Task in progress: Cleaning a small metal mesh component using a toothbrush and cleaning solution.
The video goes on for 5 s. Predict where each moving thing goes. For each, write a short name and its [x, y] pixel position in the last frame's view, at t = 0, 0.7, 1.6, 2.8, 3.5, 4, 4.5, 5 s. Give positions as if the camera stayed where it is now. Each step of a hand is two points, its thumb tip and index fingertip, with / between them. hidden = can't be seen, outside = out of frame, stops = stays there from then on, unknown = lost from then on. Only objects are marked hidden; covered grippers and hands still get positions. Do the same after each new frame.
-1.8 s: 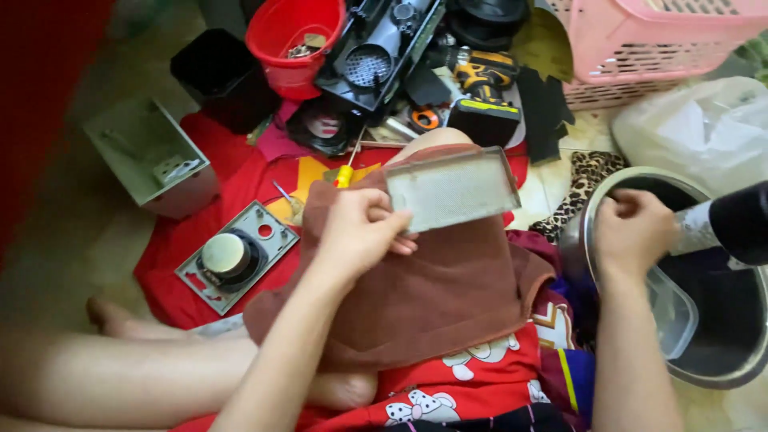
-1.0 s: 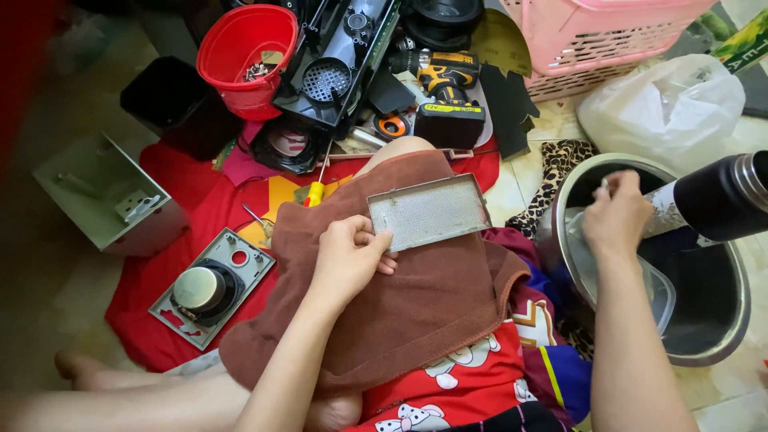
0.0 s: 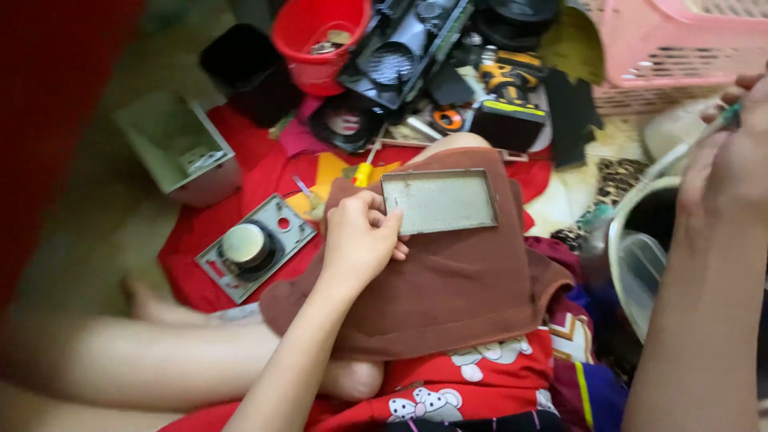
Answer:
rectangular metal mesh grille: [439, 200] [445, 203] [462, 201] [424, 197] stops
white and teal toothbrush: [684, 149] [532, 155] [692, 210] [486, 174] [472, 171] [472, 184] [471, 175] [472, 189]
left hand: [397, 214]/[395, 218] [397, 208]/[403, 210] [411, 198]/[420, 205] [357, 200]/[367, 179] stops
right hand: outside/[752, 81] [626, 135]/[614, 130] [690, 196]/[665, 195] [540, 149]/[536, 166] [523, 147]/[515, 156] [518, 150]/[514, 165] [525, 147]/[514, 165] [518, 151]/[515, 162]

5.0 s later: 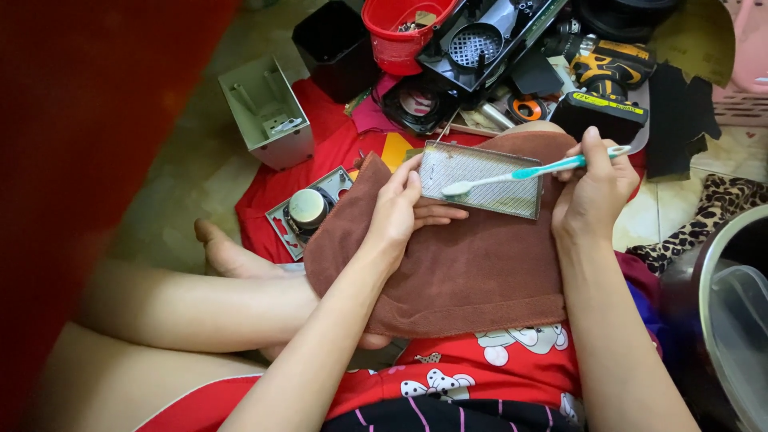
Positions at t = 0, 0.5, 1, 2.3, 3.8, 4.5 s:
rectangular metal mesh grille: [480, 179] [479, 179] [478, 180] [479, 192] [420, 213] [417, 209]
white and teal toothbrush: [536, 172] [544, 164] [543, 174] [538, 174] [506, 175] [464, 177]
left hand: [411, 171]/[428, 154] [411, 172]/[426, 153] [410, 173]/[425, 155] [410, 185]/[426, 184] [404, 267]/[381, 187] [408, 258]/[387, 191]
right hand: [596, 134]/[591, 145] [612, 134]/[597, 150] [606, 139]/[600, 153] [573, 138]/[569, 144] [532, 126]/[538, 122] [484, 133]/[498, 141]

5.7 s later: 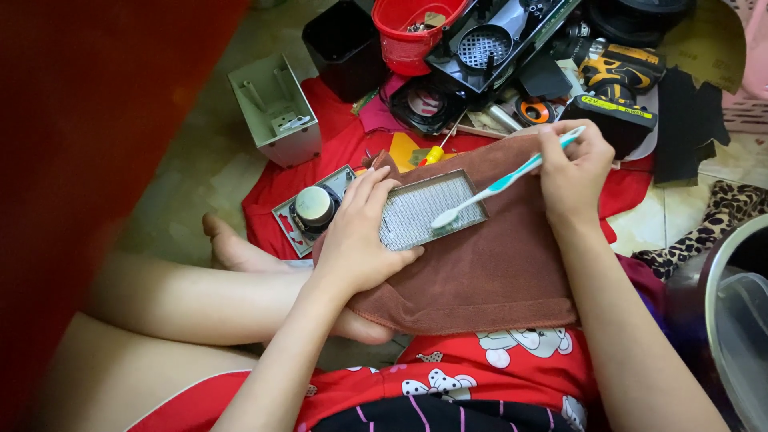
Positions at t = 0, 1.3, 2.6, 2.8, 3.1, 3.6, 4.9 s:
rectangular metal mesh grille: [431, 210] [431, 211] [422, 200] stops
white and teal toothbrush: [509, 179] [501, 182] [492, 197] [507, 182] [475, 184] [507, 172] [466, 205]
left hand: [420, 254]/[400, 188] [419, 255]/[401, 188] [426, 244]/[389, 181] stops
right hand: [547, 131]/[546, 130] [511, 154]/[540, 123] [525, 175]/[537, 172] [542, 159]/[554, 163] [513, 172]/[517, 171] [554, 158]/[559, 167] [474, 222]/[468, 210]

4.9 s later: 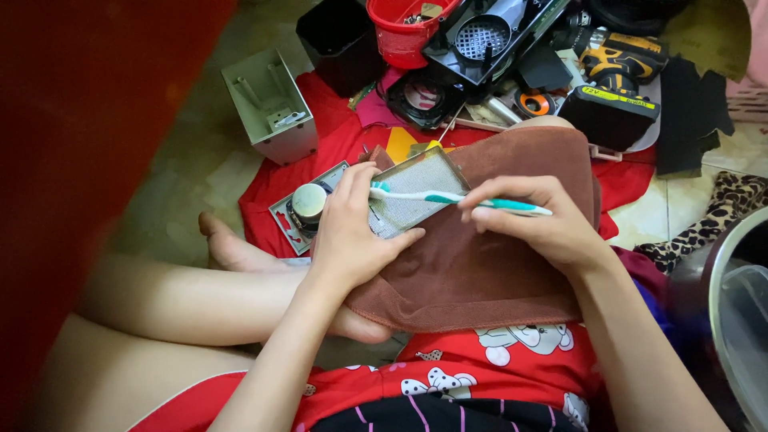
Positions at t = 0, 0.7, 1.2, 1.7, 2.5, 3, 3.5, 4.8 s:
rectangular metal mesh grille: [415, 192] [408, 188] [410, 186] [401, 179] stops
white and teal toothbrush: [461, 199] [474, 198] [473, 200] [468, 194] [464, 197] [471, 194] [454, 194] [492, 210]
left hand: [417, 236]/[382, 173] [414, 230]/[378, 171] [415, 229]/[378, 166] [416, 220]/[371, 162] stops
right hand: [469, 216]/[463, 205] [471, 206]/[461, 208] [464, 207]/[457, 208] [461, 204]/[448, 203] [456, 202]/[447, 216] [464, 192]/[458, 217] [448, 200]/[439, 216] [483, 188]/[485, 237]

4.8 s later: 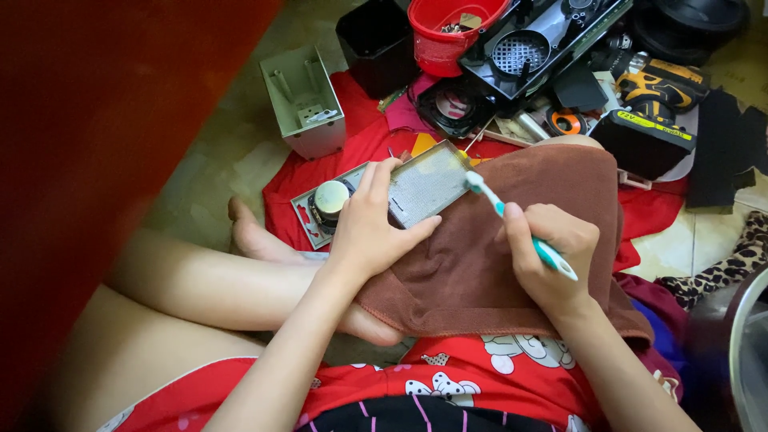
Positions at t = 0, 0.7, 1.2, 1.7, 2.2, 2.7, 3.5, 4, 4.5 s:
white and teal toothbrush: [517, 223] [515, 236] [508, 213] [498, 201] [493, 201] [489, 201] [495, 210] [494, 216] [501, 220]
right hand: [511, 199]/[508, 250] [511, 215]/[502, 265] [500, 198]/[499, 235] [501, 201]/[479, 199] [497, 199]/[476, 201] [495, 199]/[476, 203] [500, 203]/[482, 212] [497, 207]/[479, 218] [507, 204]/[485, 222]

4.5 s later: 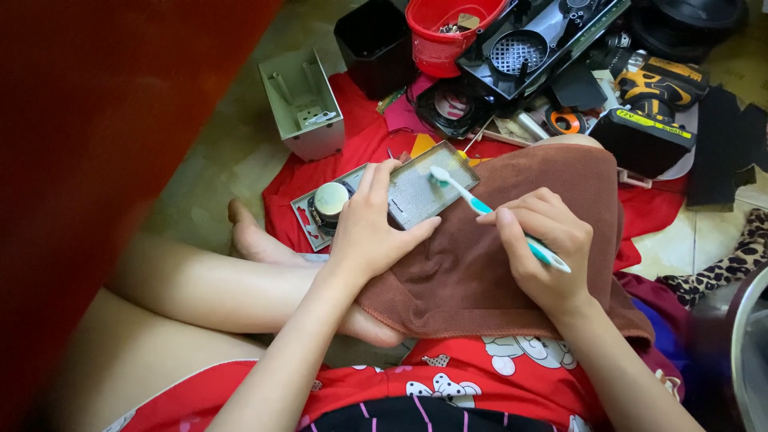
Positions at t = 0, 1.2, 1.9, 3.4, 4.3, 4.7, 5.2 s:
right hand: [504, 204]/[482, 222] [485, 207]/[483, 230] [498, 192]/[488, 213] [493, 201]/[482, 220] [497, 199]/[485, 220] [498, 197]/[485, 216] [511, 191]/[497, 216]

